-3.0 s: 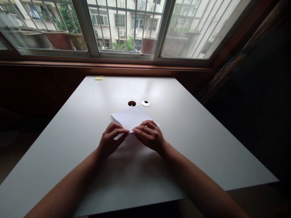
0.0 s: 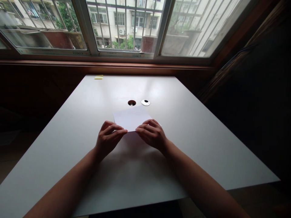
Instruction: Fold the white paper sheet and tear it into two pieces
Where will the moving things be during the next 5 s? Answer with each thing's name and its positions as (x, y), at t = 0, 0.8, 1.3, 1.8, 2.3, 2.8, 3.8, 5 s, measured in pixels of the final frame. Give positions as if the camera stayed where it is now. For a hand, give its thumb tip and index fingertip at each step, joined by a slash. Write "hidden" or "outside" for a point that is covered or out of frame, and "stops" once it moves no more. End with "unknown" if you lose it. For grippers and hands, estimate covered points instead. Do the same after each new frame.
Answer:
white paper sheet: (132, 120) (131, 119) (132, 118) (128, 119) (127, 119) (127, 118) (126, 119) (117, 118)
left hand: (125, 133)/(128, 132) (125, 133)/(130, 132) (121, 129)/(124, 128) (124, 132)/(128, 132) (123, 132)/(128, 131) (123, 131)/(126, 130) (124, 133)/(126, 132) (119, 128)/(123, 128)
right hand: (139, 132)/(137, 132) (137, 133)/(135, 133) (141, 130)/(140, 130) (137, 132)/(135, 132) (138, 132)/(135, 131) (139, 131)/(137, 130) (139, 132)/(135, 130) (147, 126)/(143, 125)

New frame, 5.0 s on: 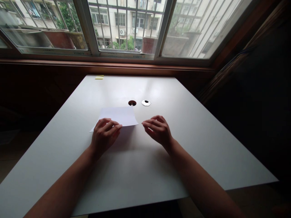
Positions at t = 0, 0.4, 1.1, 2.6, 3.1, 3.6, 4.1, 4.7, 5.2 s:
white paper sheet: (116, 117) (117, 117) (118, 119) (133, 117) (132, 118) (130, 116) (131, 117) (133, 118) (135, 118)
left hand: (119, 128)/(122, 127) (120, 129)/(123, 128) (124, 132)/(128, 131) (117, 125)/(119, 124) (116, 124)/(117, 121) (118, 126)/(120, 124) (125, 133)/(128, 131) (125, 134)/(129, 133) (121, 130)/(123, 129)
right hand: (146, 126)/(143, 125) (143, 127)/(140, 123) (136, 132)/(134, 131) (155, 118)/(153, 117) (155, 117)/(154, 118) (148, 122)/(147, 120) (136, 132)/(132, 131) (135, 134)/(131, 133) (139, 131)/(136, 130)

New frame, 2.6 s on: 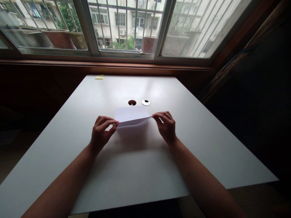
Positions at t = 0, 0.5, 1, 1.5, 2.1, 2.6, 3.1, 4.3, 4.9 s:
white paper sheet: (132, 116) (132, 117) (130, 116) (130, 116) (132, 117) (135, 117) (133, 118) (126, 117) (122, 115)
left hand: (117, 125)/(118, 123) (115, 123)/(116, 121) (118, 126)/(119, 124) (125, 132)/(128, 131) (125, 133)/(128, 132) (120, 129)/(122, 128) (125, 134)/(128, 132) (113, 125)/(115, 124) (101, 117)/(101, 117)
right hand: (155, 117)/(152, 117) (155, 117)/(153, 117) (148, 122)/(147, 119) (135, 131)/(132, 131) (135, 133)/(130, 132) (139, 130)/(136, 129) (135, 134)/(131, 132) (144, 128)/(141, 128) (152, 121)/(150, 122)

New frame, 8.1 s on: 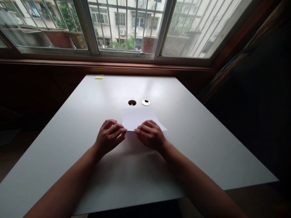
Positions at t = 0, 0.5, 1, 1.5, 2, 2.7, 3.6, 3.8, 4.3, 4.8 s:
white paper sheet: (140, 119) (144, 119) (137, 119) (136, 119) (132, 118) (127, 114) (131, 115) (129, 116) (128, 117) (137, 114)
left hand: (124, 132)/(127, 131) (119, 128)/(121, 127) (125, 133)/(129, 132) (126, 134)/(130, 133) (120, 129)/(123, 129) (111, 123)/(113, 122) (118, 126)/(120, 126) (119, 128)/(122, 127) (123, 131)/(126, 130) (115, 125)/(117, 124)
right hand: (138, 133)/(136, 133) (141, 131)/(139, 131) (136, 134)/(133, 133) (137, 134)/(134, 134) (144, 130)/(141, 130) (158, 121)/(156, 121) (151, 123)/(148, 122) (148, 125)/(145, 124) (139, 130)/(136, 129) (156, 119)/(154, 118)

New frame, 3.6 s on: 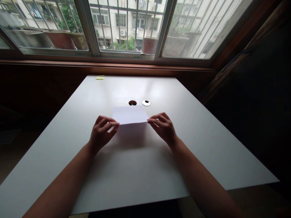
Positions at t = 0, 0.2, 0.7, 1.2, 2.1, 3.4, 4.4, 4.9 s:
white paper sheet: (130, 115) (129, 116) (127, 117) (136, 114) (130, 114) (114, 118) (127, 114) (132, 117)
left hand: (117, 126)/(119, 125) (118, 127)/(121, 126) (122, 130)/(125, 129) (114, 124)/(116, 124) (118, 127)/(122, 123) (120, 128)/(123, 127) (117, 124)/(119, 122) (106, 118)/(108, 111)
right hand: (150, 123)/(147, 121) (147, 124)/(144, 124) (139, 129)/(135, 128) (155, 119)/(153, 118) (145, 125)/(142, 124) (146, 125)/(144, 125) (149, 121)/(147, 121) (156, 117)/(154, 119)

